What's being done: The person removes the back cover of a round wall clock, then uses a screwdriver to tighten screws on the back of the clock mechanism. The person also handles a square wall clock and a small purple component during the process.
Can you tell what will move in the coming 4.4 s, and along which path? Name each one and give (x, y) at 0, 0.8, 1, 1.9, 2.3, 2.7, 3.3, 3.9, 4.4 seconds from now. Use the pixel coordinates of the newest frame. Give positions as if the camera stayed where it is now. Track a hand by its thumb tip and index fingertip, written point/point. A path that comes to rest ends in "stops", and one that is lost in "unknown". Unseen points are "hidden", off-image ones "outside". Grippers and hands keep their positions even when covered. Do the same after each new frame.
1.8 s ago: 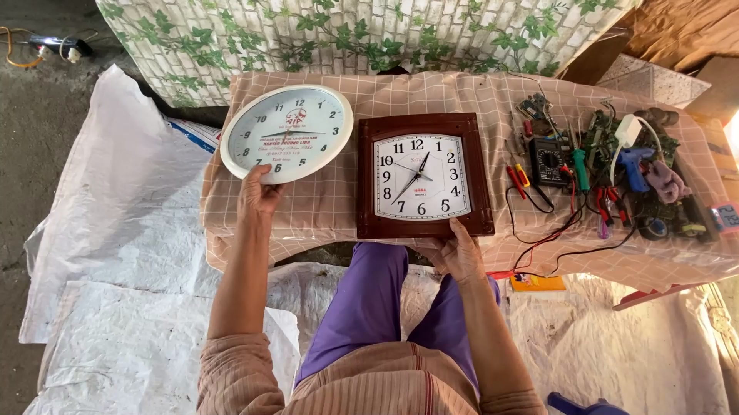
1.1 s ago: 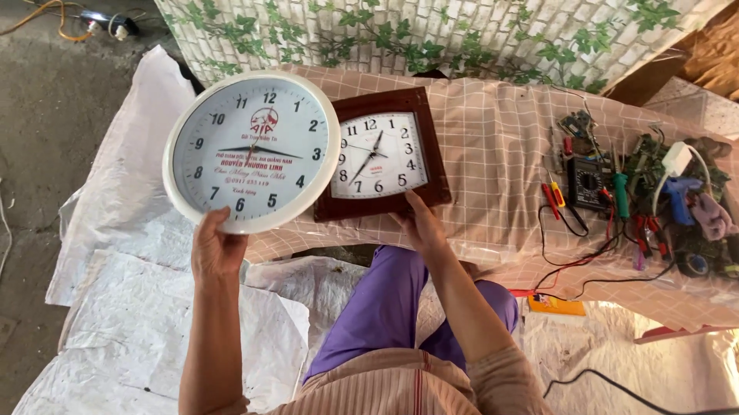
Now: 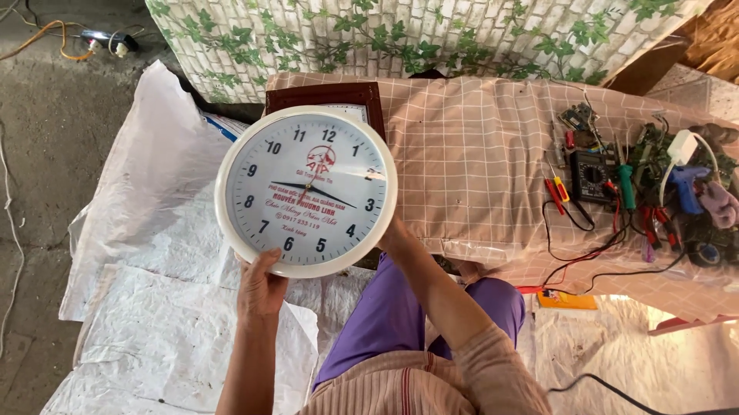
round white wall clock with black back: (306, 191) (480, 212) (510, 209) (582, 198) (575, 193) (586, 173) (532, 151) (454, 199) (447, 211)
left hand: (284, 247)/(263, 221) (420, 256)/(414, 218) (438, 237)/(430, 211) (476, 209)/(465, 184) (459, 210)/(448, 192) (457, 202)/(453, 190) (480, 163)/(493, 162) (428, 179)/(422, 181) (415, 212)/(408, 208)
right hand: (384, 179)/(363, 178) (545, 254)/(532, 236) (567, 255)/(562, 239) (605, 248)/(623, 244) (600, 241)/(617, 237) (601, 224)/(623, 222) (530, 200)/(554, 184) (460, 254)/(450, 225) (476, 274)/(500, 245)

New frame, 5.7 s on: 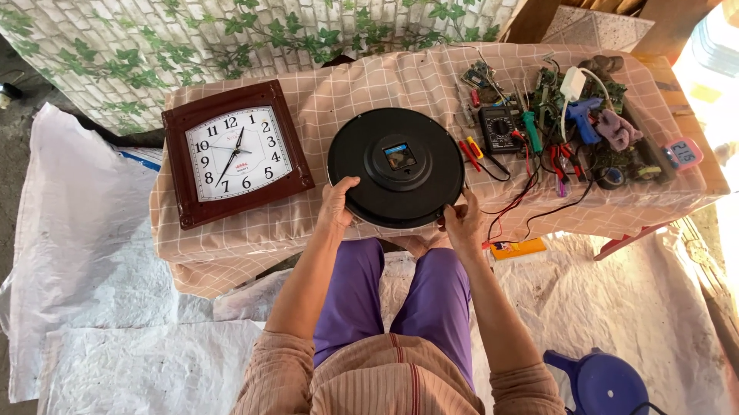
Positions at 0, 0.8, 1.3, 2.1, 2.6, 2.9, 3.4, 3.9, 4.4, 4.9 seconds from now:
small red screwdriver: (469, 154) (469, 154) (469, 154) (469, 154) (469, 154) (466, 149) (470, 151) (466, 163) (459, 173) (465, 176)
left hand: (362, 179)/(354, 176) (359, 181)/(329, 165) (360, 175)/(326, 164) (355, 170)/(340, 165) (348, 164)/(323, 154) (348, 167)/(324, 155) (351, 172)/(331, 155) (318, 184)/(292, 171) (299, 199)/(279, 177) (348, 196)/(335, 170)
right hand: (446, 208)/(460, 188) (445, 209)/(460, 190) (446, 208)/(461, 188) (453, 208)/(465, 188) (484, 178)/(485, 167) (474, 164)/(478, 157) (480, 166)/(481, 160) (474, 178)/(476, 172) (467, 189)/(468, 183) (471, 190)/(473, 184)

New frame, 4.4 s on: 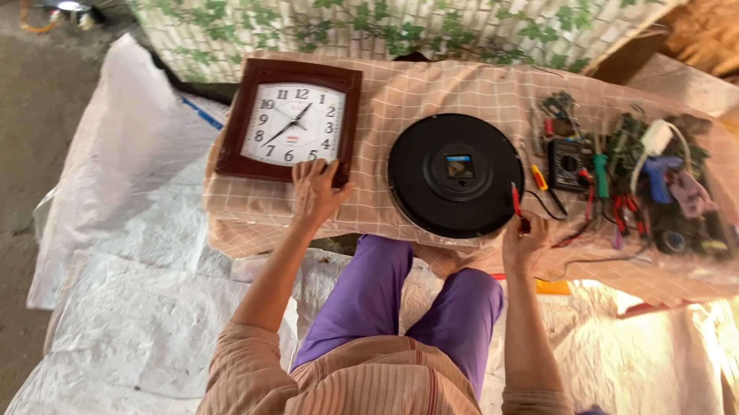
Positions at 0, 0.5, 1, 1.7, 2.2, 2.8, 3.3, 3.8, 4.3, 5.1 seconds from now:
small red screwdriver: (516, 199) (521, 204) (539, 185) (534, 169) stops
purple-handled screwdriver: (617, 237) (617, 237) (617, 237) (615, 240) (614, 241) (627, 267) (623, 254) (618, 243) (566, 209) (544, 170)
left hand: (350, 186)/(337, 160) (403, 195)/(397, 167) (411, 178)/(398, 153) stops
right hand: (519, 217)/(522, 211) (522, 219)/(525, 214) (538, 196)/(544, 191) (600, 225)/(601, 220) (607, 241)/(616, 241) (632, 279)/(626, 284) (724, 338)/(727, 327) (598, 232)/(616, 238) (550, 207)/(566, 206) (538, 174)/(551, 179)

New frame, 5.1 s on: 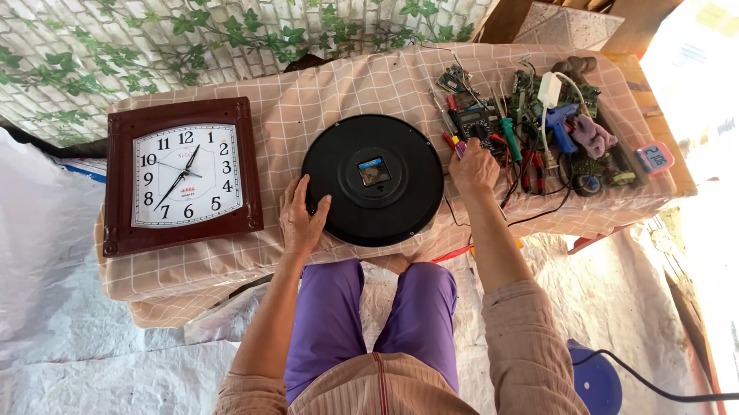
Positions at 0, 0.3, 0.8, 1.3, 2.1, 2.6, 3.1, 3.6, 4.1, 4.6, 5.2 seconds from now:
purple-handled screwdriver: (460, 148) (460, 142) (438, 115) (444, 107) (461, 112) (418, 161) (442, 193) (442, 211) stops
left hand: (328, 195)/(306, 173) (327, 195)/(306, 173) (325, 194)/(302, 174) (327, 195)/(305, 174) (327, 196)/(301, 175) (327, 199)/(305, 177) (329, 202)/(304, 178) (330, 202)/(305, 178) (331, 202)/(306, 178) (356, 209)/(335, 180) (434, 227)/(435, 211)
right hand: (456, 153)/(468, 155) (457, 149)/(470, 150) (435, 123)/(443, 115) (446, 116)/(451, 113) (447, 116)/(460, 107) (391, 167)/(408, 161) (419, 195)/(432, 195) (419, 207)/(431, 208) (419, 211)/(435, 207) (419, 216)/(434, 203) (422, 218)/(438, 201)

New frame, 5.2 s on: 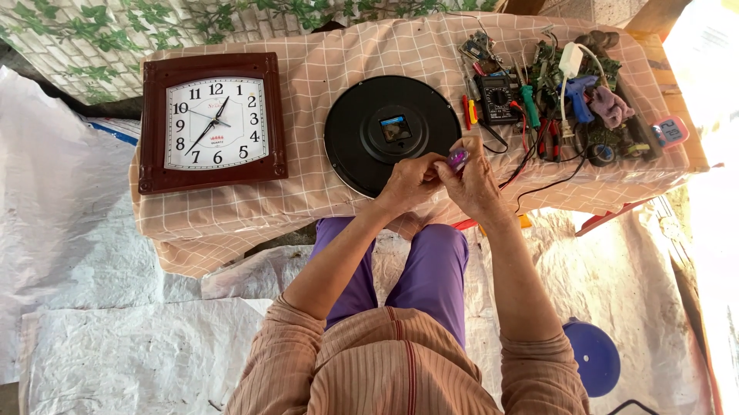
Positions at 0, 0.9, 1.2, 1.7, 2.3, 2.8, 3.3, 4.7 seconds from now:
right hand: (441, 165)/(457, 149) (438, 166)/(435, 136) (439, 162)/(451, 147) (434, 166)/(449, 133) (435, 165)/(448, 141) (437, 167)/(449, 144) (435, 172)/(446, 146) (436, 171)/(445, 140)

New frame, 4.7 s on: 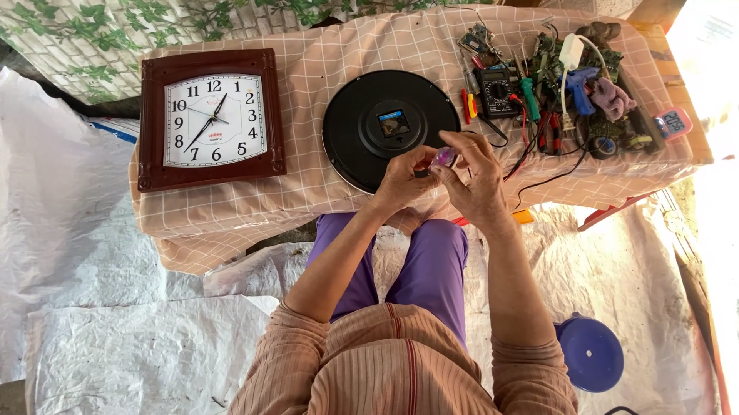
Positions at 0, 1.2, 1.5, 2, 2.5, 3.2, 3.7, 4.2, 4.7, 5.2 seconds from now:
right hand: (433, 164)/(441, 132) (439, 160)/(440, 139) (435, 164)/(443, 143) (435, 164)/(447, 145) (435, 163)/(447, 143) (453, 166)/(450, 142) (454, 169)/(448, 138) (453, 172)/(453, 143) (446, 167)/(447, 134) (439, 169)/(445, 136)

